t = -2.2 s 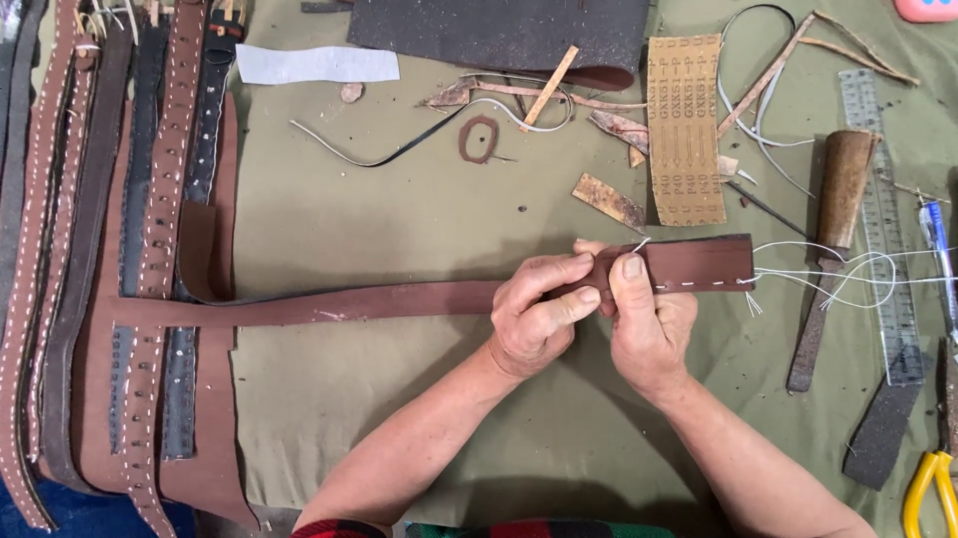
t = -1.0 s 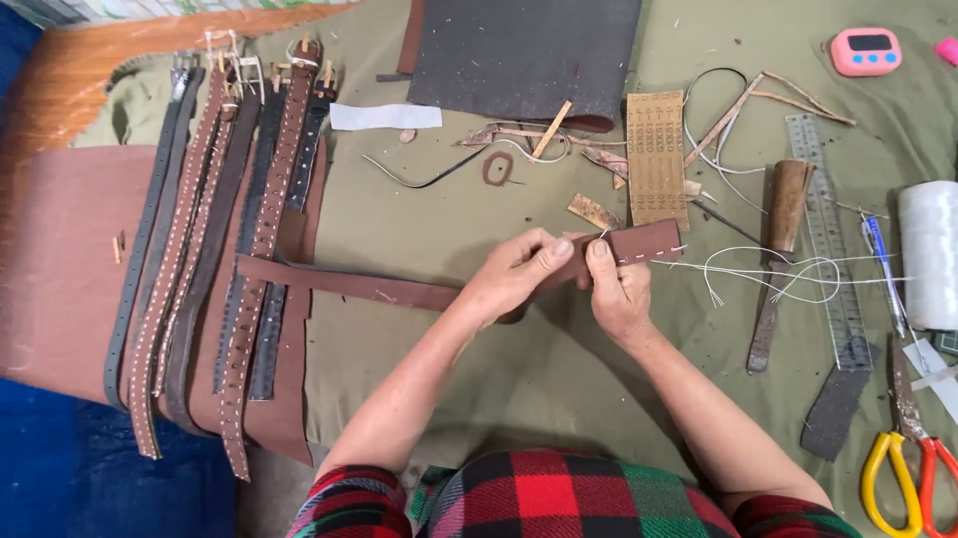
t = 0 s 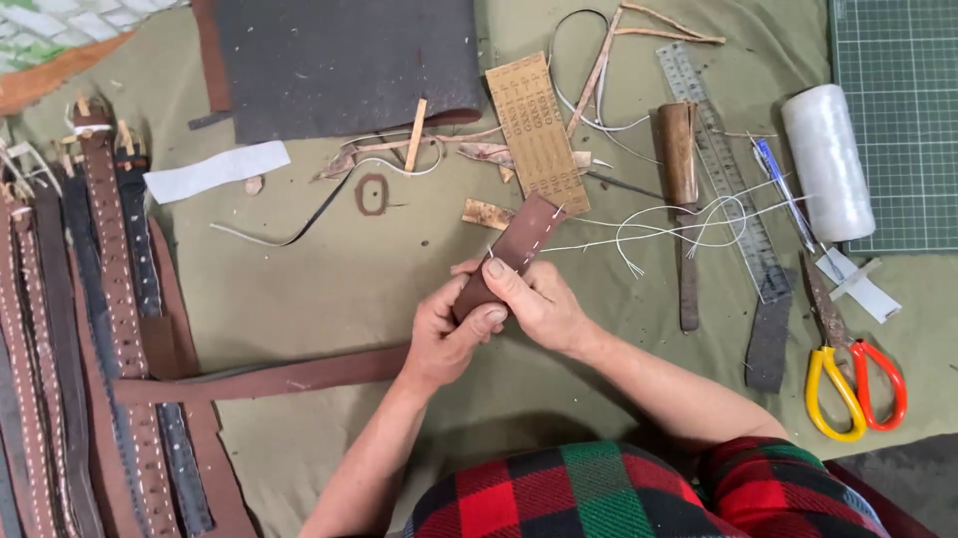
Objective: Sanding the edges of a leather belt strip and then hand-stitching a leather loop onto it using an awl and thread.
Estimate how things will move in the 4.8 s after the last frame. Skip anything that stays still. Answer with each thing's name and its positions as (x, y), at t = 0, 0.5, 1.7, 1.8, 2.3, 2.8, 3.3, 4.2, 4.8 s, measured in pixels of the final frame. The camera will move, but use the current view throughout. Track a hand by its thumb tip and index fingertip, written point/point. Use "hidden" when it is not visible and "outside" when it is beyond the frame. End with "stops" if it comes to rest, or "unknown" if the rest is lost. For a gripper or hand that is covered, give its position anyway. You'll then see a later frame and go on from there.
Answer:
brown leather belt strip, partly stitched: (374, 363) (381, 337) (357, 374) (368, 362) (372, 333) (370, 365) (362, 380) (372, 349) (341, 387)
left hand: (501, 305)/(495, 306) (497, 312)/(489, 314) (493, 302)/(485, 315) (499, 302)/(489, 313) (494, 313)/(492, 285) (488, 298)/(483, 306) (499, 300)/(486, 309) (495, 297)/(481, 304) (420, 291)/(441, 300)
right hand: (481, 257)/(483, 323) (480, 262)/(469, 284) (469, 260)/(460, 295) (488, 261)/(465, 271) (494, 270)/(467, 279) (483, 256)/(458, 270) (463, 260)/(458, 300) (477, 253)/(453, 269) (511, 326)/(489, 354)

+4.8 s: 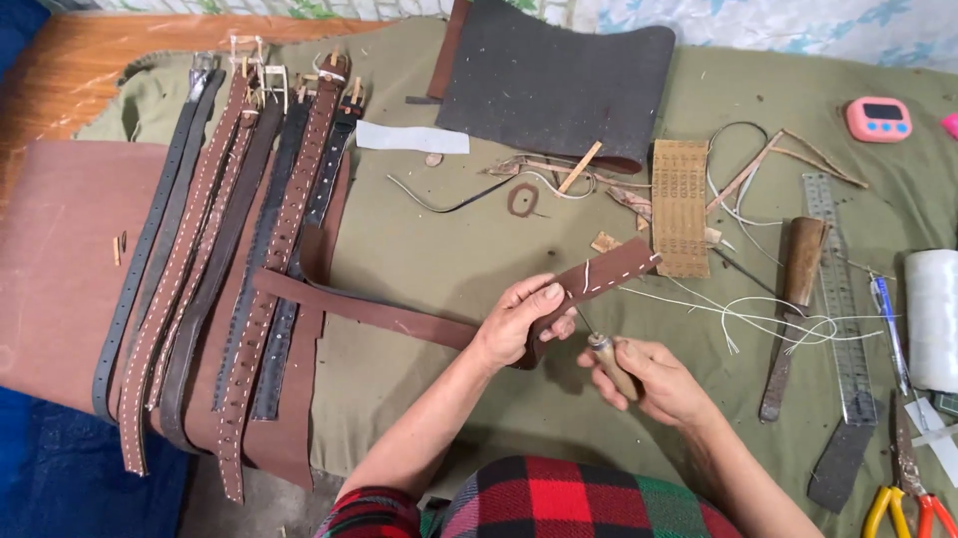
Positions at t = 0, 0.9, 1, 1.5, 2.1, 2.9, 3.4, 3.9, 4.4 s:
brown leather belt strip, partly stitched: (461, 336) (471, 333) (472, 329) (472, 330) (472, 333) (510, 344) (537, 347) (524, 350) (513, 345)
stitching awl with wooden handle: (611, 362) (613, 348) (617, 332) (623, 333) (626, 349) (626, 346) (629, 341) (627, 347) (613, 357)
white stitching thread: (733, 314) (733, 314) (733, 314) (733, 314) (733, 314) (708, 322) stops
left hand: (558, 285)/(571, 298) (568, 276)/(569, 301) (569, 274)/(570, 299) (570, 276)/(573, 303) (568, 277)/(579, 243) (568, 285)/(569, 281) (574, 294)/(572, 297) (571, 290)/(570, 294) (577, 300)/(575, 302)
right hand: (620, 344)/(586, 363) (622, 338)/(606, 348) (616, 344)/(614, 333) (619, 342)/(614, 331) (639, 354)/(613, 360) (636, 353)/(616, 356) (638, 348)/(619, 352) (642, 352)/(616, 357) (623, 363)/(607, 368)

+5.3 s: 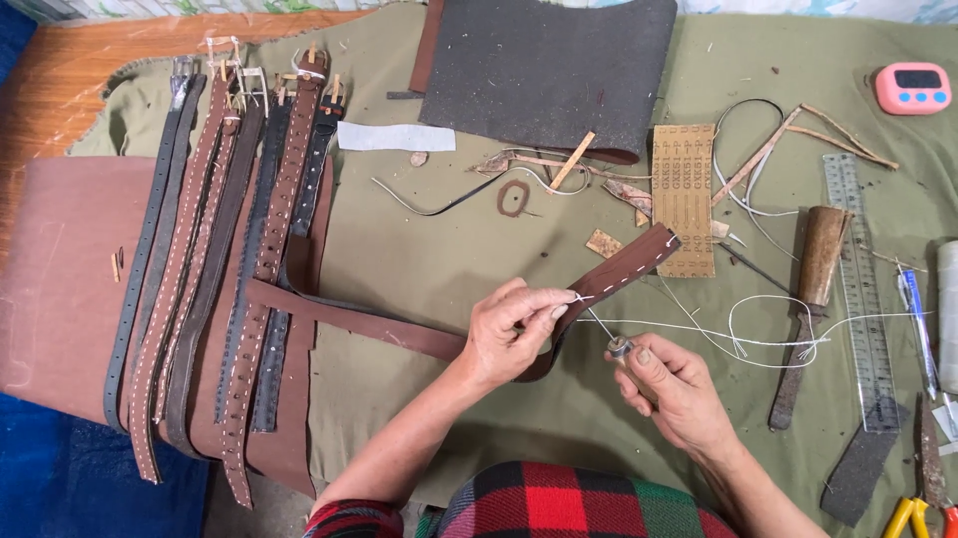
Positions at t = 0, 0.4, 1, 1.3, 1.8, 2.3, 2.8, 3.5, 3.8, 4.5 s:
left hand: (556, 306)/(570, 296) (596, 331)/(572, 300) (584, 323)/(570, 311) (583, 322)/(570, 310) (573, 318)/(582, 293) (573, 321)/(576, 288) (576, 324)/(581, 293) (579, 328)/(581, 292) (573, 323)/(564, 303) (564, 315)/(565, 316)
right hand: (636, 350)/(611, 360) (631, 351)/(610, 362) (631, 356)/(601, 371) (634, 358)/(604, 367) (636, 355)/(602, 364) (610, 368)/(631, 338) (634, 365)/(602, 364) (628, 371)/(611, 347) (633, 367)/(613, 344) (627, 374)/(612, 344)

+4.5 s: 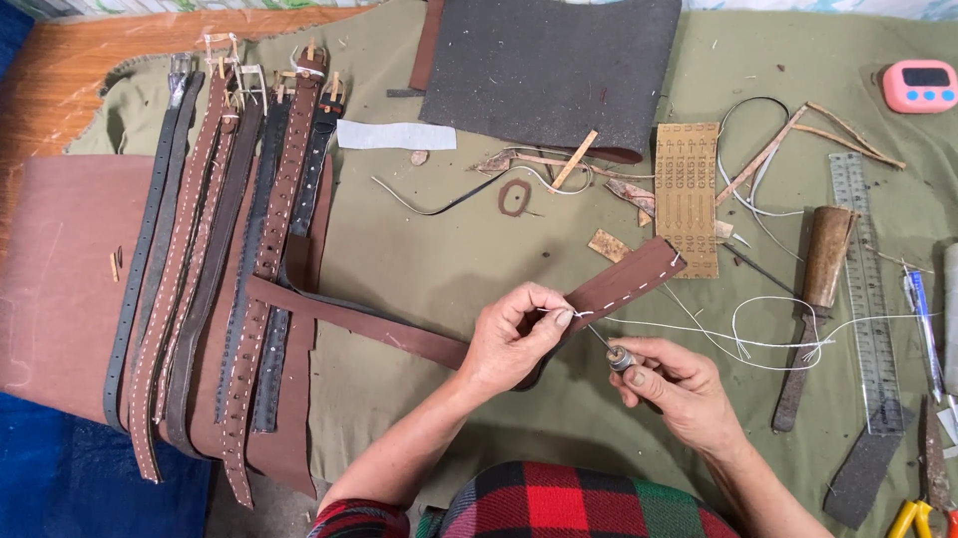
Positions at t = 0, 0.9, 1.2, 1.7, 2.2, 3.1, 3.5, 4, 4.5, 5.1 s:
stitching awl with wooden handle: (621, 360) (632, 360) (625, 359) (620, 365) (625, 363) (622, 369) (615, 388) (620, 383) (612, 362) (616, 354)
left hand: (565, 316)/(566, 317) (572, 322)/(575, 321) (570, 318)/(559, 321) (564, 327)/(583, 299) (562, 328)/(565, 304) (548, 337)/(549, 310) (563, 334)/(583, 305) (573, 336)/(571, 317) (573, 318)/(567, 310) (563, 312)/(562, 312)
right hand: (628, 375)/(613, 345) (632, 381)/(624, 346) (630, 374)/(616, 348) (629, 377)/(608, 356) (627, 385)/(622, 347) (617, 390)/(623, 351) (624, 387)/(591, 380) (626, 372)/(591, 378) (613, 369)/(594, 357) (607, 371)/(603, 352)

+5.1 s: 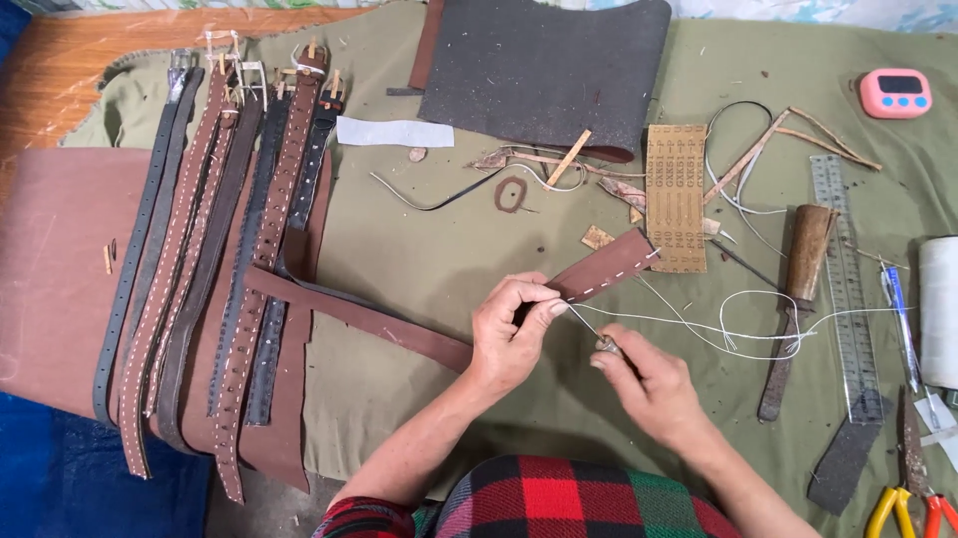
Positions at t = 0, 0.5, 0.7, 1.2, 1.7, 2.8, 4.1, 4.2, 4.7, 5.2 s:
brown leather belt strip, partly stitched: (458, 356) (434, 345) (437, 342) (437, 340) (437, 339) (440, 342) stops
stitching awl with wooden handle: (609, 345) (605, 293) (590, 279) (603, 296) (620, 294) (605, 292) (611, 290) (604, 289) (605, 294) (614, 303)
white stitching thread: (702, 324) (709, 330) (702, 325) (700, 326) (721, 330) (700, 324) stops
left hand: (559, 302)/(558, 301) (564, 222)/(565, 217) (553, 224)/(553, 224) (557, 228)/(558, 227) (569, 245)/(583, 233) (557, 247)/(581, 235) stops
right hand: (601, 361)/(597, 344) (601, 277)/(578, 274) (580, 287)/(581, 270) (605, 280)/(577, 283) (621, 278)/(599, 278) (593, 305)/(602, 277) (594, 300)/(611, 280) (596, 298)/(604, 285) (598, 301)/(599, 290) (618, 286)/(597, 299)

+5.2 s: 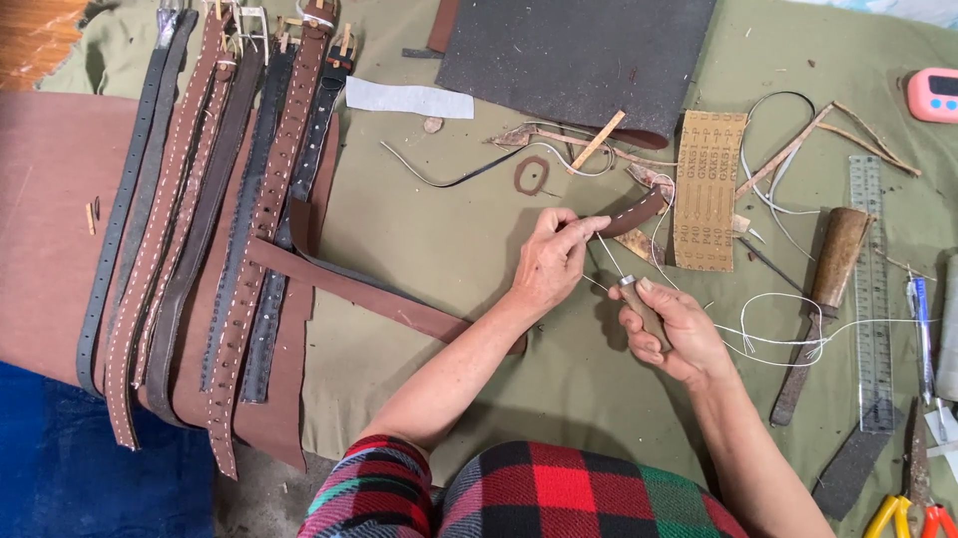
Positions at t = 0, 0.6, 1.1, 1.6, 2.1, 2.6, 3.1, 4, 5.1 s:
stitching awl with wooden handle: (636, 299) (628, 291) (632, 305) (625, 288) (638, 302) (624, 307) (615, 337) stops
white stitching thread: (726, 329) (723, 326) (723, 327) (723, 329) (727, 328) (723, 327) (748, 329) (716, 327) (705, 325)
left hand: (579, 236)/(604, 223) (582, 235)/(599, 216) (582, 233)/(586, 217) (586, 235)/(590, 224) (581, 230)/(584, 219) stops
right hand: (640, 281)/(616, 293) (625, 288)/(615, 295) (631, 285)/(616, 297) (623, 284)/(617, 287) (639, 286)/(626, 295) (622, 286)/(609, 295) (639, 265)/(654, 242) (611, 217)/(621, 205) (607, 223)/(600, 215)

